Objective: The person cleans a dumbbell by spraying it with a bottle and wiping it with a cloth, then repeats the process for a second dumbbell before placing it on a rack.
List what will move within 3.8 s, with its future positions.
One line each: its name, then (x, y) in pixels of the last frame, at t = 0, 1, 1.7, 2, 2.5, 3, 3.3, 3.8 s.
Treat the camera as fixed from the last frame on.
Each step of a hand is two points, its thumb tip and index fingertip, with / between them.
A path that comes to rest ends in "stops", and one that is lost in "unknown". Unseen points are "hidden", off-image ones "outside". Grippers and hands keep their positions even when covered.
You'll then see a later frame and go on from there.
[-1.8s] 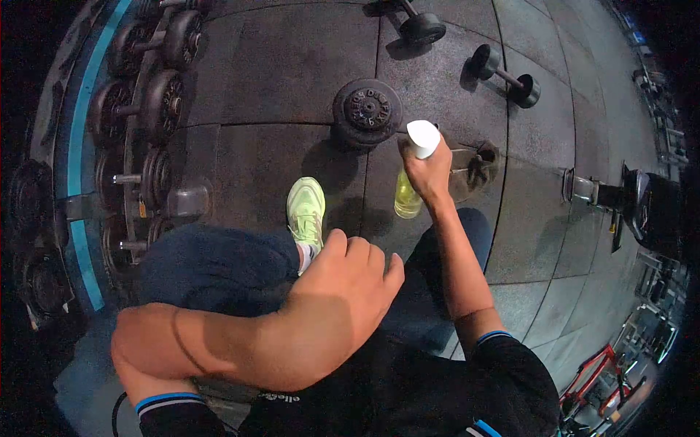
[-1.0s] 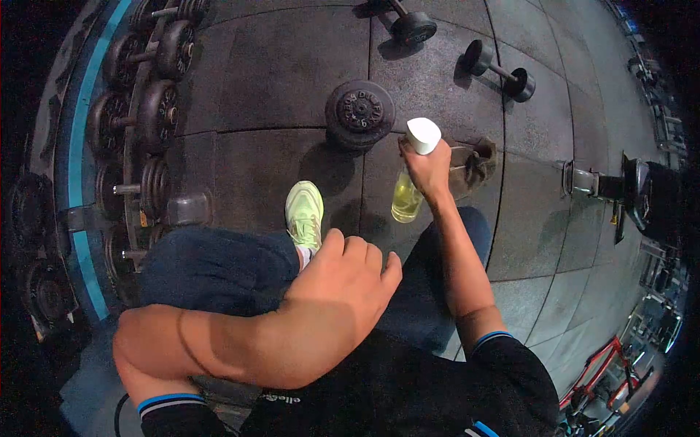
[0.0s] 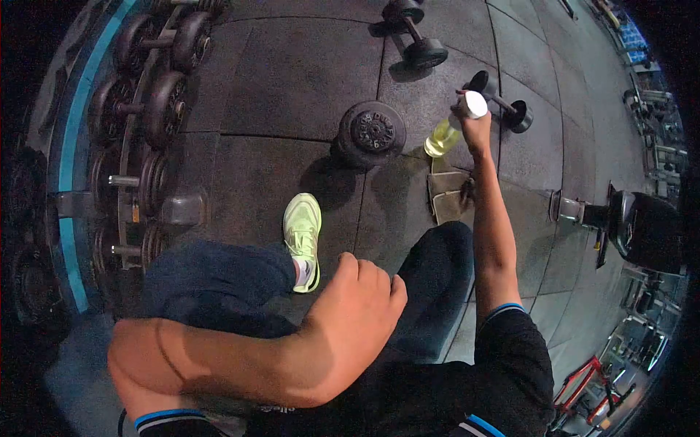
spray bottle with yellow liquid: (453, 127) (456, 114) (449, 113) stops
dark olive cleaning cloth: (450, 193) (450, 193) (450, 193) (449, 193) (447, 188) (413, 230) (402, 215) (401, 204)
left hand: (372, 312)/(391, 278) (378, 327)/(394, 293) (378, 325)/(392, 294) (376, 315)/(391, 285) (370, 298)/(381, 260) (397, 208)/(405, 171) (388, 211)/(388, 188) (365, 186)/(348, 172)
right hand: (452, 108)/(457, 96) (463, 97)/(477, 83) (447, 101)/(475, 93) (445, 178)/(452, 163) (454, 169)/(457, 166) (415, 192)/(421, 186) (416, 184)/(414, 188) (413, 216)/(416, 188)

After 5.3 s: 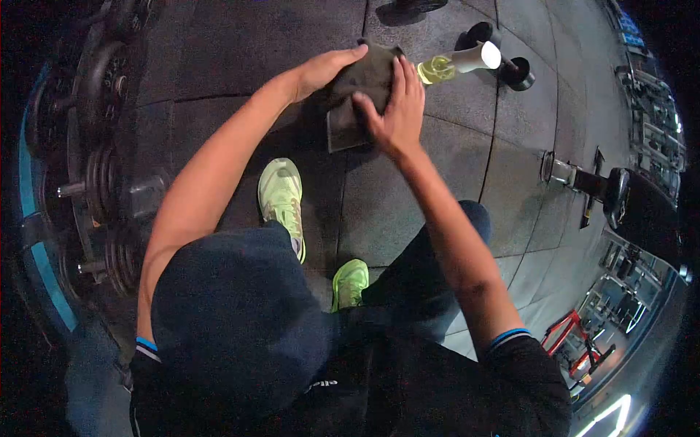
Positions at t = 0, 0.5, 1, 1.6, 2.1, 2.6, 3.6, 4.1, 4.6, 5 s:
dark olive cleaning cloth: (361, 93) (357, 99) (376, 86) (362, 82) (375, 91) (381, 95) (391, 86) (401, 73) (408, 69) (418, 79)
black 6 kg plate dumbbell: (350, 87) (343, 92) (352, 88) (346, 82) (358, 95) (355, 96) (356, 90) (362, 87) (365, 87) (369, 88)
left hand: (367, 49)/(376, 66) (335, 26)/(370, 50) (357, 46)/(360, 56) (319, 26)/(351, 43) (335, 62)/(349, 71) (352, 52)/(362, 48) (351, 51)/(361, 53) (351, 48)/(355, 50) (347, 51)/(352, 53) (336, 62)/(338, 58)
right hand: (356, 96)/(398, 58) (349, 117)/(344, 77) (337, 122)/(325, 97) (334, 106)/(341, 53) (386, 101)/(395, 62) (382, 135)/(395, 87) (403, 82)/(396, 75) (390, 49)/(383, 52) (395, 50)/(382, 56) (394, 55)/(386, 55)

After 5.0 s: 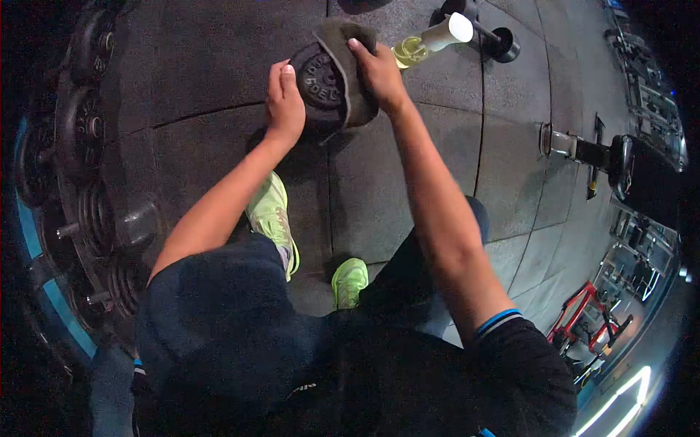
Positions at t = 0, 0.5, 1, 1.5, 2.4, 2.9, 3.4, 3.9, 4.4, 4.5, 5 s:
dark olive cleaning cloth: (353, 71) (354, 65) (357, 102) (367, 75) (370, 55) (330, 42) (344, 59) (345, 68) (344, 59) (338, 63) (368, 104)
black 6 kg plate dumbbell: (328, 85) (329, 83) (338, 89) (343, 80) (348, 72) (309, 56) (317, 58) (320, 60) (318, 65) (319, 64) (320, 49)
left hand: (288, 66)/(293, 60) (286, 61)/(293, 58) (319, 47)/(321, 53) (313, 51)/(314, 64) (309, 69)/(306, 79) (278, 45)/(271, 65) (288, 21)/(288, 34) (287, 29)/(286, 41) (287, 49)/(277, 60) (287, 50)/(277, 60) (325, 70)/(314, 80)
right hand: (351, 45)/(345, 47) (354, 48)/(353, 60) (373, 71)/(373, 76) (379, 57)/(377, 63) (376, 38)/(372, 49) (331, 16)/(331, 22) (358, 43)/(355, 43) (359, 56)/(359, 53) (351, 64)/(356, 54) (342, 81)/(349, 67) (392, 105)/(375, 97)

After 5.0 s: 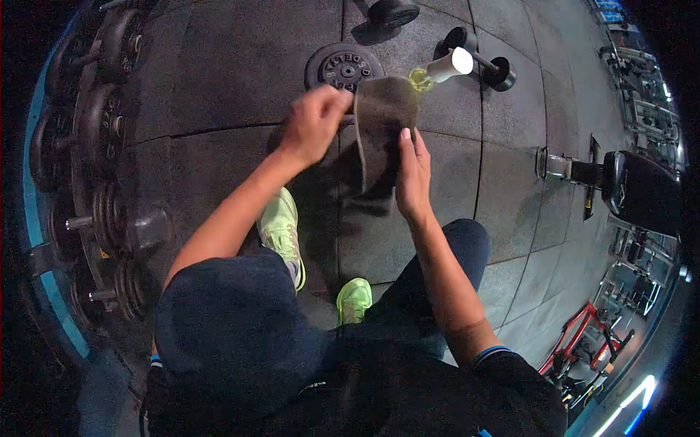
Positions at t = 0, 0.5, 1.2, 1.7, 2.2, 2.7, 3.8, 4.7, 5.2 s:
dark olive cleaning cloth: (383, 129) (411, 136) (347, 78) (340, 72) (357, 97) (363, 99) (349, 81) (354, 77) (343, 73)
left hand: (348, 96)/(336, 105) (385, 162)/(397, 141) (325, 74)/(320, 48) (327, 73)/(322, 48) (313, 67)/(311, 52) (313, 66)/(312, 52) (320, 74)/(315, 52) (313, 67)/(313, 54) (307, 76)/(310, 65)
right hand: (404, 130)/(389, 123) (380, 142)/(385, 121) (342, 101)/(354, 52) (335, 93)/(364, 41) (375, 129)/(377, 105) (390, 130)/(395, 109) (347, 121)/(369, 77) (331, 81)/(372, 45) (311, 72)/(346, 33)

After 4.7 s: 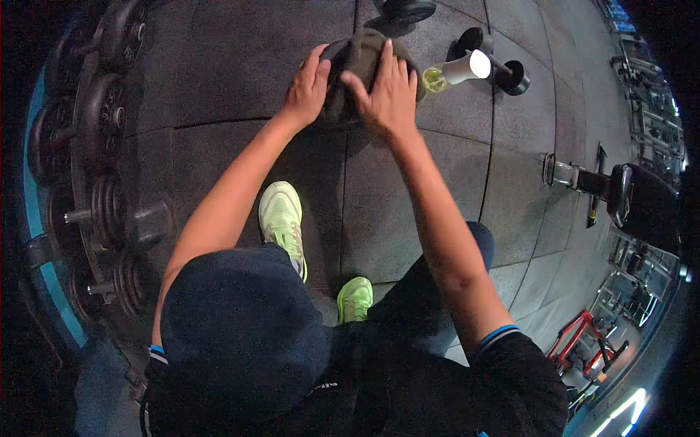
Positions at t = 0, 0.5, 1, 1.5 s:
dark olive cleaning cloth: (369, 74) (357, 70) (349, 67) (378, 89)
left hand: (325, 62)/(326, 48) (318, 70)/(322, 59) (320, 76)/(321, 74) (335, 62)/(332, 47)
right hand: (344, 78)/(389, 43) (323, 67)/(361, 28) (326, 81)/(351, 34) (356, 127)/(401, 86)

